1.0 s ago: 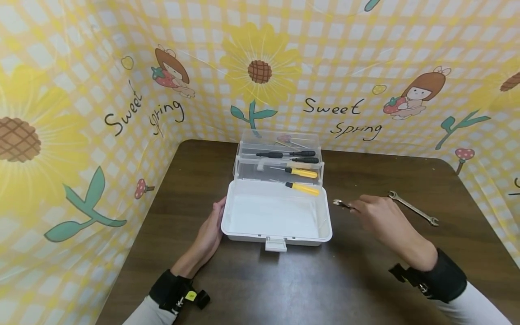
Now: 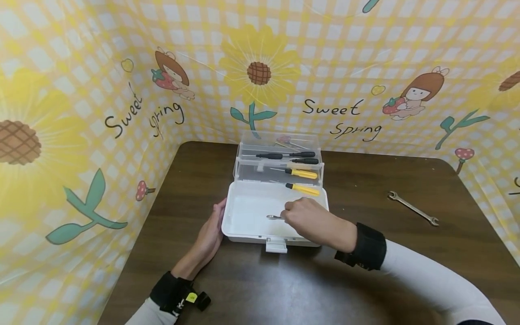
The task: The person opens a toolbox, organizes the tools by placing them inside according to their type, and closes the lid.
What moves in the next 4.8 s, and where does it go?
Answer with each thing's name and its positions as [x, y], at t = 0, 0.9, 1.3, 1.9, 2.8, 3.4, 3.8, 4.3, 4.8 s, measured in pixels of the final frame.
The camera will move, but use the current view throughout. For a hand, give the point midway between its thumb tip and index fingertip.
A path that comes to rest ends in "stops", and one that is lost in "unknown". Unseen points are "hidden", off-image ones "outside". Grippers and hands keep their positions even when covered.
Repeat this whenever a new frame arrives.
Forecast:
right hand: [280, 219] [273, 222] [275, 219] [277, 220] [306, 208] [350, 194] [378, 190] [399, 196] [402, 205]

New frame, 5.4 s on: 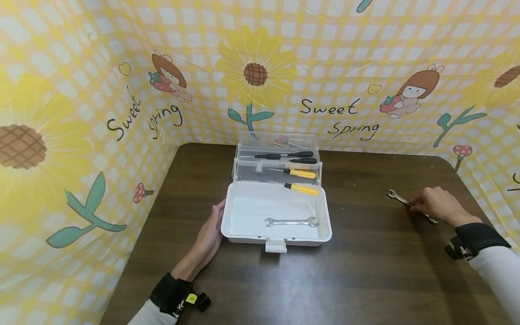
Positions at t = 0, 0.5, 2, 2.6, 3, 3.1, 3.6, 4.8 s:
silver open-ended wrench: [412, 206] [412, 206] [392, 202] [347, 208] [316, 213] [310, 215] [293, 221] [292, 231]
right hand: [400, 206] [404, 208] [383, 207] [342, 213] [316, 215] [309, 215] [289, 222] [287, 231]

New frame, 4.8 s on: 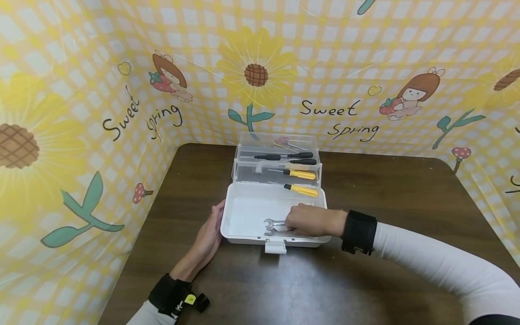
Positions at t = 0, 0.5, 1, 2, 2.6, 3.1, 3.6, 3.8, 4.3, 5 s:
right hand: [287, 232] [285, 230] [284, 225] [326, 163] [325, 145] [309, 147] [309, 146] [307, 145] [304, 142] [311, 133]

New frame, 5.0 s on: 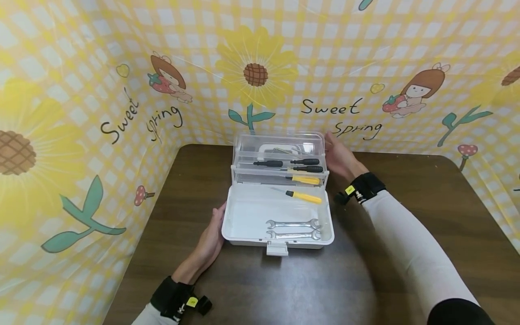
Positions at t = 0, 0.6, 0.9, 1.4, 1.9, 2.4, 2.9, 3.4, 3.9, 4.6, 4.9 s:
white toolbox with clear lid: [279, 196] [279, 194] [279, 194] [279, 195] [279, 195] [279, 196] [279, 196] [279, 198] [279, 201] [279, 206] [280, 207]
right hand: [312, 133] [316, 128] [317, 128] [319, 133] [319, 136] [315, 136] [316, 143] [316, 151] [316, 162] [315, 188] [315, 201]

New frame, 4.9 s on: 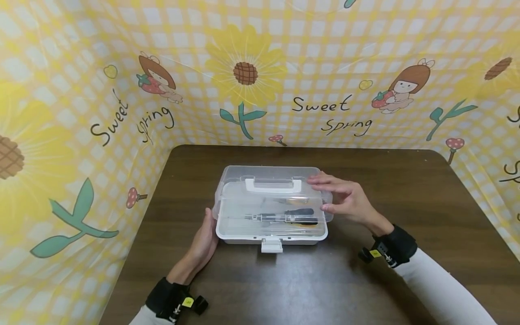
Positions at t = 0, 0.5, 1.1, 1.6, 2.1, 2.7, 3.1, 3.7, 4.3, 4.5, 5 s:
right hand: [307, 198] [307, 212] [305, 223] [304, 224] [303, 223] [292, 263] [276, 273] [279, 251] [271, 248] stops

